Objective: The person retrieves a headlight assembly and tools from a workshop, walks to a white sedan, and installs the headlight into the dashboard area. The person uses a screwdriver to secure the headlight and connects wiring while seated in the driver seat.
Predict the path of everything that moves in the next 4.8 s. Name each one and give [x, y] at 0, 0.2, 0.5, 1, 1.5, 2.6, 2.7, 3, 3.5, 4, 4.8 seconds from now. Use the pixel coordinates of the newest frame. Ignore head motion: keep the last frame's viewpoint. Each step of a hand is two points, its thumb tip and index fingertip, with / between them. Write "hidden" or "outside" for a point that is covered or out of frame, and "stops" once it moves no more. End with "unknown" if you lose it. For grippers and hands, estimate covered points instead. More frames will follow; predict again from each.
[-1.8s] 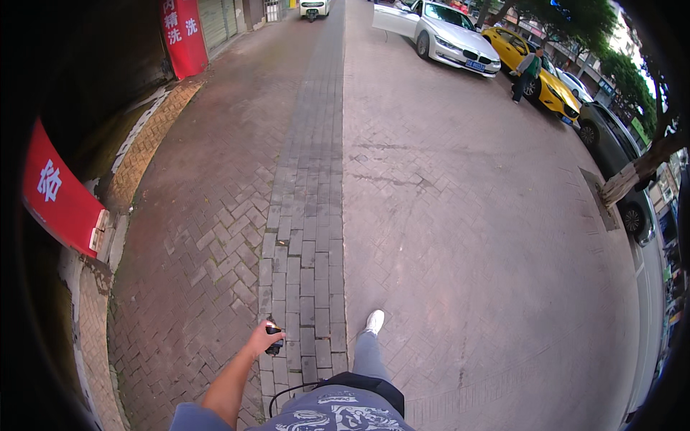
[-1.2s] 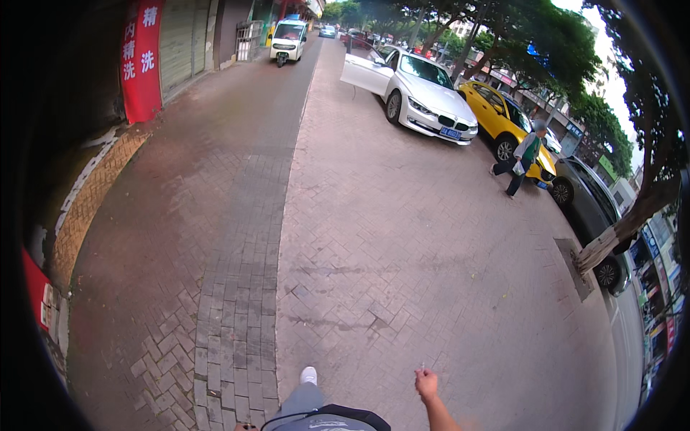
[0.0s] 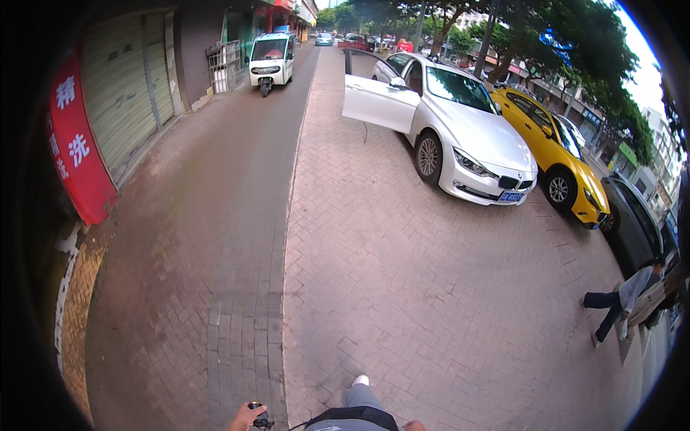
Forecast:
black LED headlamp with strap: [260, 416] [250, 334] [251, 264] [261, 187] hidden [304, 93] [309, 91] [333, 84] [363, 83] [388, 82] [411, 84]
small white cigarette: hidden hidden [380, 241] [356, 171] [342, 133] [342, 92] [345, 93] [351, 95] [358, 98] [370, 103] [387, 111]
left hand: [264, 409]/[257, 408] [258, 332]/[250, 331] [272, 298]/[264, 303] [266, 182]/[260, 187] [276, 148]/[272, 152] [308, 92]/[306, 94] [313, 91]/[311, 93] [333, 84]/[334, 86] [365, 82]/[365, 85] [391, 83]/[389, 84] [413, 84]/[411, 86]
right hand: [398, 427]/[403, 430] [389, 408]/[395, 413] [378, 245]/[381, 250] [347, 212]/[350, 216] [339, 134]/[340, 137] [341, 92]/[341, 94] [344, 90]/[344, 92] [349, 95]/[348, 96] [356, 97]/[355, 97] [356, 100]/[355, 98] [387, 109]/[387, 110]

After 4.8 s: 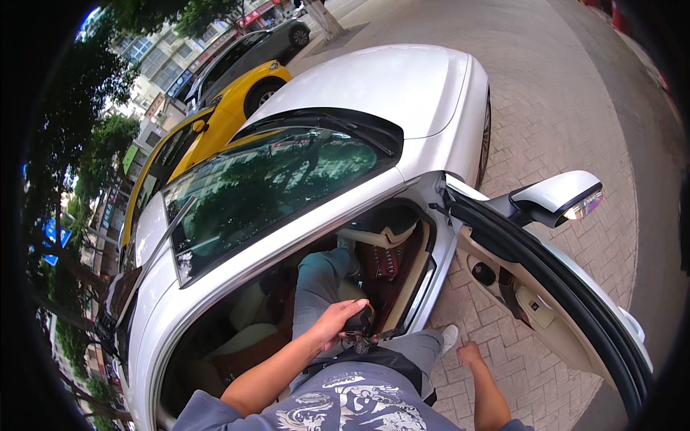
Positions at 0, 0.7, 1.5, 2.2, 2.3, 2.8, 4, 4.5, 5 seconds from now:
black LED headlamp with strap: [359, 321] [331, 287] [258, 238] [255, 208] [254, 208] [254, 207] [254, 212] stops
left hand: [363, 299]/[368, 310] [337, 283]/[344, 279] [250, 229]/[259, 230] [253, 206]/[258, 199] [253, 209]/[254, 203] [252, 210]/[255, 201] [254, 217]/[268, 205] [258, 220]/[262, 210] [254, 224]/[257, 211]
right hand: [457, 346]/[456, 347] [396, 280]/[402, 280] [335, 245]/[341, 239] [278, 148]/[288, 139] [276, 153]/[286, 143] [269, 158]/[280, 149] [271, 162]/[285, 153] [268, 163]/[282, 154] [265, 164]/[279, 152]

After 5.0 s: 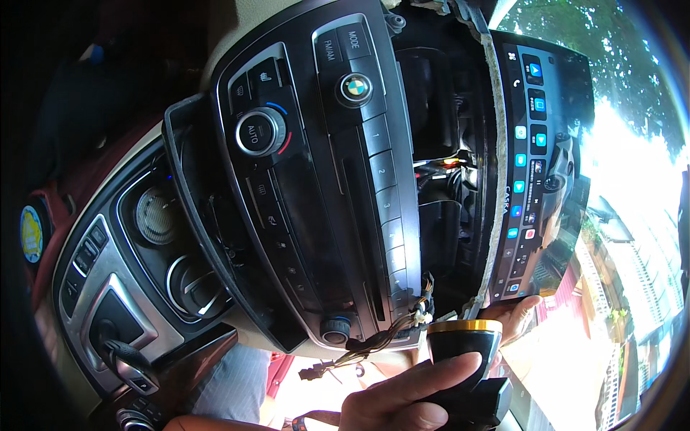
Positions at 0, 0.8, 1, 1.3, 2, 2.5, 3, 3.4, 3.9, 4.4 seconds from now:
black LED headlamp with strap: [467, 372] [471, 363] [467, 363] [462, 364] [453, 367] [448, 366] [448, 367] [440, 381] [377, 404] [268, 335]
left hand: [408, 421]/[451, 350] [406, 418]/[459, 341] [403, 425]/[449, 347] [392, 420]/[439, 347] [396, 422]/[441, 344] [389, 402]/[439, 335] [403, 383]/[435, 333] [424, 406]/[438, 349] [312, 363]/[305, 342] [222, 312]/[230, 287]
right hand: [539, 302]/[524, 277] [537, 305]/[522, 281] [537, 305]/[523, 281] [536, 305]/[523, 282] [533, 303]/[520, 280] [538, 302]/[518, 284] [540, 298]/[519, 273] [531, 285]/[523, 267] [426, 395]/[424, 385] [248, 371]/[243, 367]

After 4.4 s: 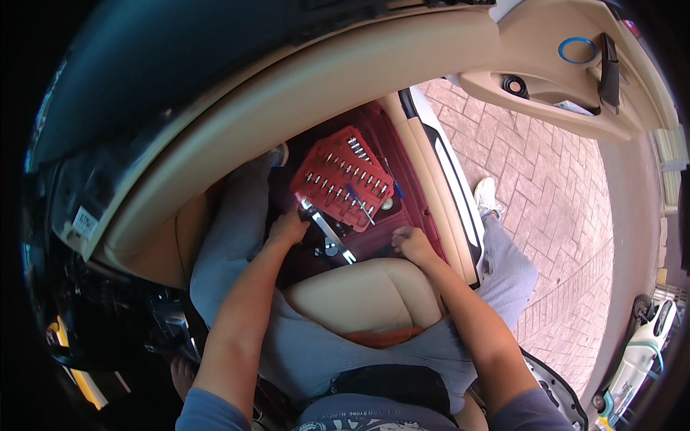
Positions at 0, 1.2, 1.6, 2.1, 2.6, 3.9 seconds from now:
black LED headlamp with strap: [301, 215] [294, 236] stops
red socket set case: [343, 178] [351, 187] [358, 194] [355, 190] [339, 192] [364, 195]
small blue screwdriver: [359, 203] [381, 157] [384, 151] [384, 151] [384, 151] hidden
left hand: [307, 225]/[295, 201] [316, 176]/[312, 175] [336, 164]/[331, 162] [327, 171]/[324, 163] [301, 187]/[299, 187] [263, 200]/[272, 193]
right hand: [395, 235]/[393, 234] [392, 175]/[400, 178] [366, 238]/[369, 231] [370, 224]/[372, 219] [367, 204]/[373, 208] [363, 200]/[366, 199]

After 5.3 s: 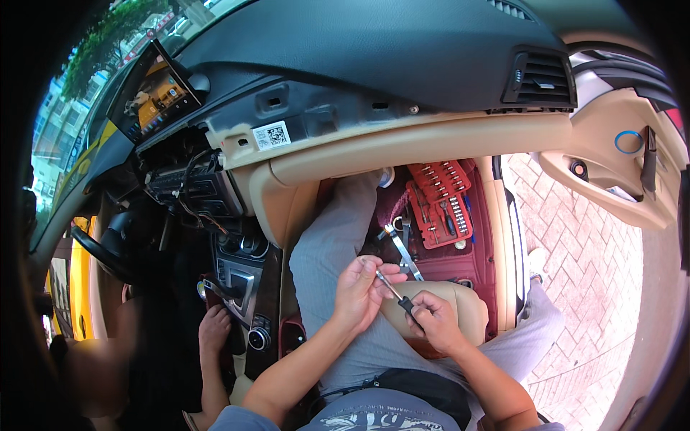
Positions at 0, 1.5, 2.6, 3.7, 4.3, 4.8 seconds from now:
black LED headlamp with strap: [382, 244] [382, 244] [367, 237] [185, 222] [197, 220] [195, 222]
black-handled socket screwdriver: [401, 302] [271, 294] [176, 240] hidden hidden hidden
left hand: [367, 261]/[378, 262] [278, 314]/[270, 282] [181, 253]/[167, 229] [170, 168]/[175, 167] [184, 164]/[182, 160] [184, 160]/[186, 160]
right hand: [414, 310]/[412, 314] [442, 274]/[444, 270] [377, 227]/[375, 211] [204, 184]/[214, 185] [216, 186]/[229, 189] [212, 189]/[222, 195]

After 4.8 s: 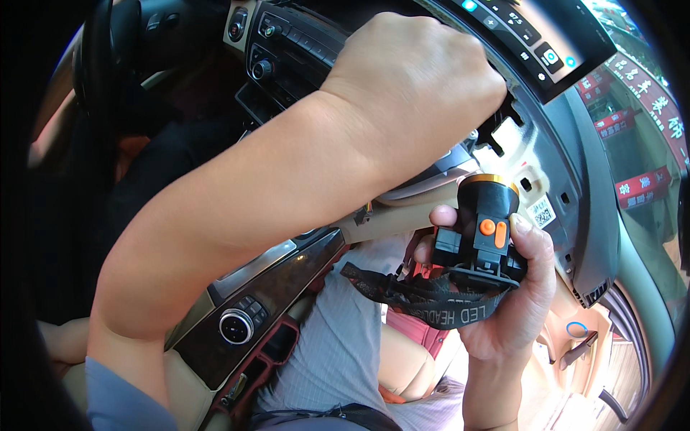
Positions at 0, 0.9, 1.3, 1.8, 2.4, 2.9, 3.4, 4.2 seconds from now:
black LED headlamp with strap: [484, 230] [438, 305] [400, 311] [400, 312] [402, 312] hidden hidden [393, 312]
black-handled socket screwdriver: hidden [414, 65] hidden hidden hidden hidden [449, 55] hidden
left hand: [452, 84]/[443, 83] [440, 60]/[432, 73] [431, 41]/[417, 50] [435, 70]/[423, 52] [457, 90]/[437, 81] [476, 86]/[467, 52] [494, 113]/[474, 91] [454, 97]/[449, 63]
right hand: [523, 218]/[459, 191] [438, 297]/[440, 271] [398, 299]/[405, 298] [397, 311]/[408, 308] [397, 314]/[411, 308] [396, 321]/[409, 309] [399, 322]/[415, 315] [388, 310]/[400, 313]

